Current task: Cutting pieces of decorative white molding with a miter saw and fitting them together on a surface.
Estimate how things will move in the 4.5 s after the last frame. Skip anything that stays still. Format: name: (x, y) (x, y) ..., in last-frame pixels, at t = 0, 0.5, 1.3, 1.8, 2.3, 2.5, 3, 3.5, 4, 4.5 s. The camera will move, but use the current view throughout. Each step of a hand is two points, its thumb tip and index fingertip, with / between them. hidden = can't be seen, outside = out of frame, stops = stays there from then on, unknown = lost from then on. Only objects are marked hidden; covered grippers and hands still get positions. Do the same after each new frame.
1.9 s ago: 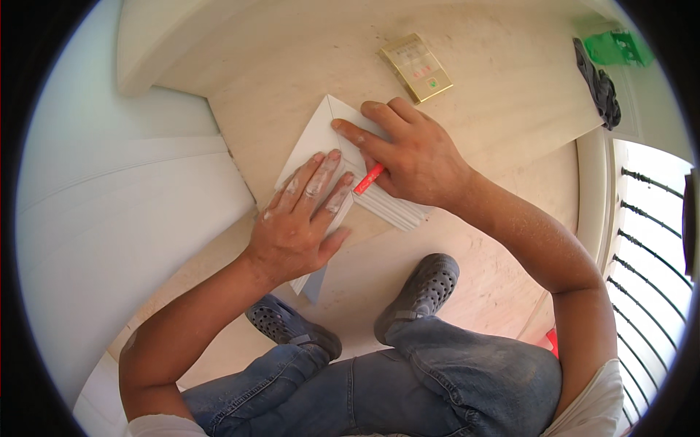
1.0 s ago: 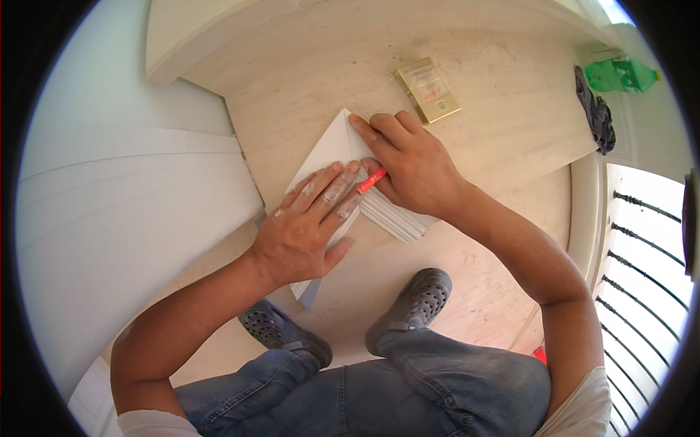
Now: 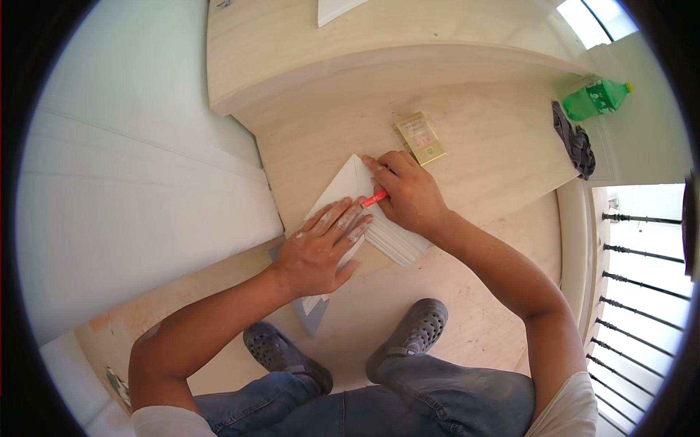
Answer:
notched white molding piece: (331, 199) (330, 199) (311, 185) (310, 184) (306, 191) (312, 192) (342, 187) (332, 195) stops
short mitered white molding piece: (389, 229) (388, 229) (379, 204) (339, 226) (344, 227) (346, 228) (384, 229) (387, 214) stops
red pencil: (374, 199) (336, 170) (308, 190) (301, 188) (306, 190) (308, 187) (369, 211) (428, 265) (417, 273) (412, 275)
left hand: (354, 263)/(368, 217) (345, 265)/(361, 221) (322, 253)/(333, 211) (319, 251)/(332, 208) (320, 252)/(334, 210) (325, 254)/(342, 214) (350, 261)/(369, 216) stops
right hand: (378, 190)/(367, 158) (356, 165)/(346, 138) (325, 189)/(332, 180) (316, 185)/(323, 176) (320, 187)/(326, 178) (322, 187)/(328, 177) (380, 204)/(376, 175) (429, 248)/(414, 219) (429, 246)/(408, 215) (428, 246)/(406, 217)

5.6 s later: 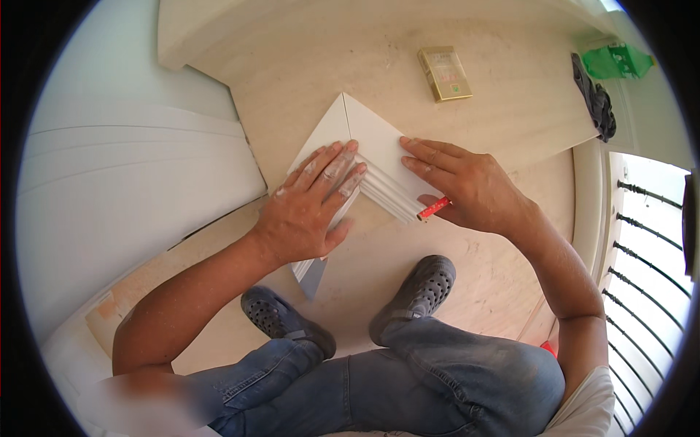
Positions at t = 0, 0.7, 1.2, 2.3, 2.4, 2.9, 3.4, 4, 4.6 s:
short mitered white molding piece: (385, 161) (378, 152) (375, 153) (380, 145) (379, 144) (376, 147) (369, 150) (373, 151) (375, 150)
red pencil: (433, 209) (393, 208) (387, 210) (389, 196) (390, 194) (381, 191) (373, 195) (380, 198) (384, 200)
left hand: (342, 221)/(362, 167) (344, 222)/(363, 169) (343, 224)/(356, 170) (347, 216)/(352, 166) (348, 216)/(352, 164) (346, 217)/(353, 163) (340, 209)/(351, 160) stops
right hand: (432, 202)/(410, 161) (402, 216)/(393, 156) (400, 215)/(391, 155) (400, 213)/(389, 149) (401, 211)/(389, 148) (395, 211)/(386, 146) (390, 213)/(380, 150) (400, 210)/(386, 148) (402, 213)/(388, 150)

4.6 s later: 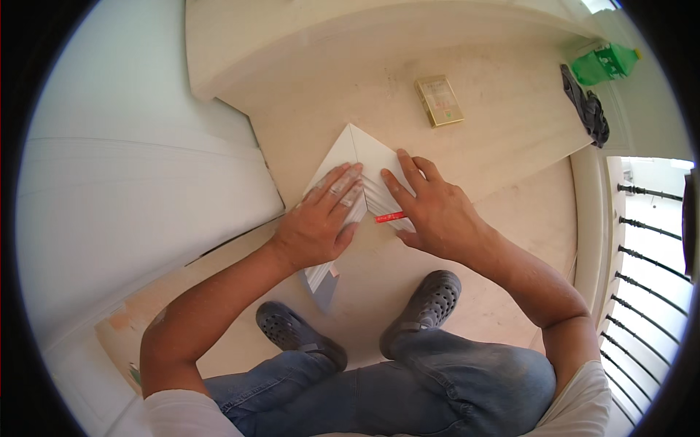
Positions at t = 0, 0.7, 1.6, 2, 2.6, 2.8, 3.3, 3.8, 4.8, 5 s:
notched white molding piece: (334, 164) (339, 165) (338, 163) (339, 163) (338, 163) (339, 163) (339, 163) (336, 162) (339, 180) (333, 210)
left hand: (350, 225)/(358, 185) (344, 221)/(356, 188) (347, 222)/(362, 185) (347, 222)/(363, 185) (346, 223)/(362, 185) (346, 222)/(362, 186) (346, 220)/(362, 185) (345, 222)/(362, 185) (354, 238)/(331, 192) (316, 272)/(289, 249)

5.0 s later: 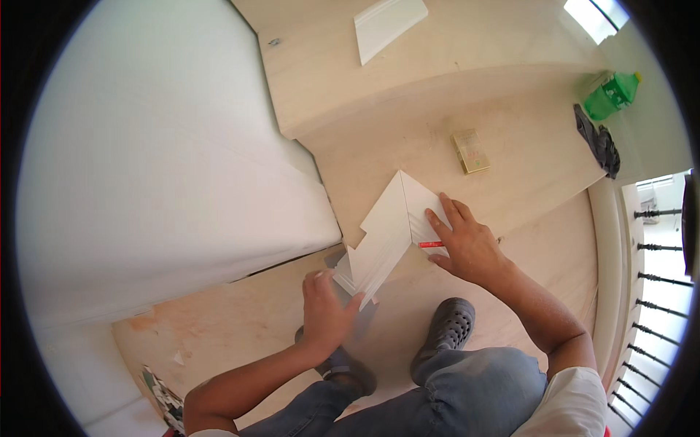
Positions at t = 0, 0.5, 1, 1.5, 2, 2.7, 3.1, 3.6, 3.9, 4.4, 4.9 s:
notched white molding piece: (378, 240) (362, 227) (308, 173) (291, 173) (287, 177) (283, 180) (285, 180) (289, 178) (291, 177) (299, 172) (298, 172)
short mitered white molding piece: (424, 210) (442, 223) (442, 223) (442, 223) (442, 223) (442, 223) (442, 223) (442, 223) (442, 223) (428, 225) (350, 211)
red pencil: (431, 244) (381, 261) (298, 221) (291, 236) (298, 249) (300, 251) (304, 251) (314, 248) (397, 265) (407, 270) (315, 270)
left hand: (360, 293)/(338, 271) (345, 296)/(332, 268) (271, 189)/(261, 178) (246, 205)/(243, 161) (241, 208)/(237, 162) (237, 208)/(232, 169) (236, 207)/(236, 167) (236, 208)/(237, 164) (235, 203)/(242, 160) (245, 200)/(248, 157) (243, 192)/(247, 155)
right hand: (436, 259)/(432, 213) (385, 259)/(385, 211) (302, 223)/(311, 183) (297, 224)/(299, 191) (300, 242)/(307, 206) (300, 243)/(305, 203) (305, 242)/(308, 200) (314, 241)/(316, 199) (405, 257)/(408, 217) (425, 258)/(415, 223) (333, 263)/(337, 220)

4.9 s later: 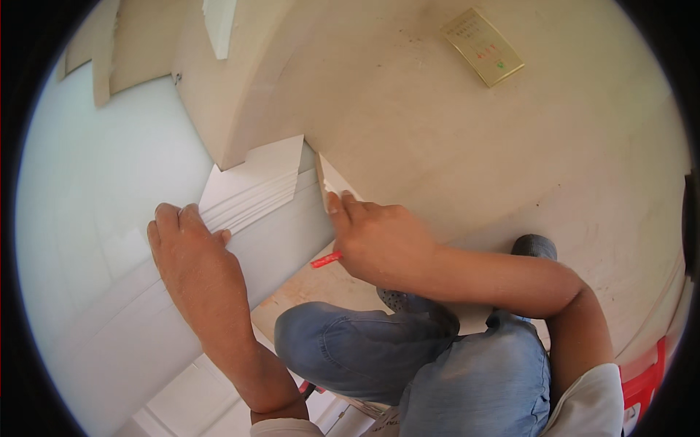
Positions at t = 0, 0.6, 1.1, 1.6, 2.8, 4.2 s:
left hand: (209, 241)/(192, 215) (206, 255)/(185, 223) (207, 264)/(182, 231) (203, 260)/(183, 231) (213, 259)/(184, 232) (234, 258)/(191, 221)
right hand: (346, 244)/(338, 196) (357, 238)/(331, 201) (356, 243)/(331, 205) (352, 245)/(331, 204) (359, 240)/(332, 203) (354, 259)/(332, 205)

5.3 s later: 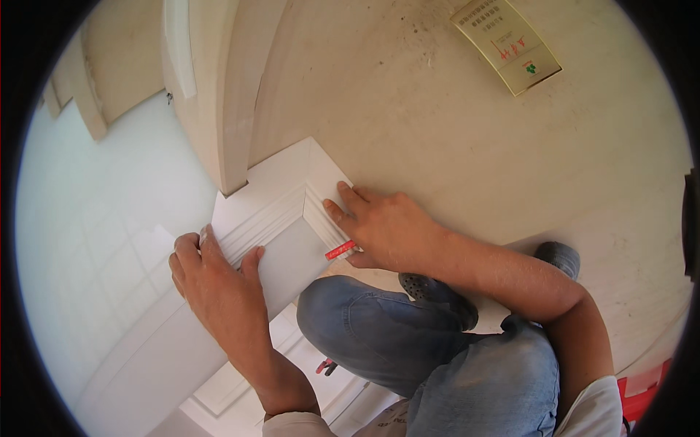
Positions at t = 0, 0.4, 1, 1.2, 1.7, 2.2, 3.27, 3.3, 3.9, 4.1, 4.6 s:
notched white molding piece: (261, 203) (263, 203) (257, 212) (256, 214) (252, 218) (249, 219) (255, 218) (256, 216) (260, 211) stops
red pencil: (340, 249) (343, 238) (339, 210) (339, 211) (338, 208) (342, 209) (332, 210) (331, 210) (328, 213) stops
left hand: (248, 257)/(208, 231) (252, 251)/(209, 228) (250, 255)/(224, 241) (255, 259)/(230, 246) (265, 260)/(240, 249) (308, 264)/(273, 243) (239, 291)/(218, 278) (238, 291)/(218, 279) (241, 281)/(222, 276) stops
right hand: (355, 257)/(334, 203) (357, 255)/(333, 197) (365, 250)/(319, 180) (367, 254)/(321, 181) (366, 255)/(320, 179) (353, 256)/(322, 181) (341, 241)/(316, 185) stops

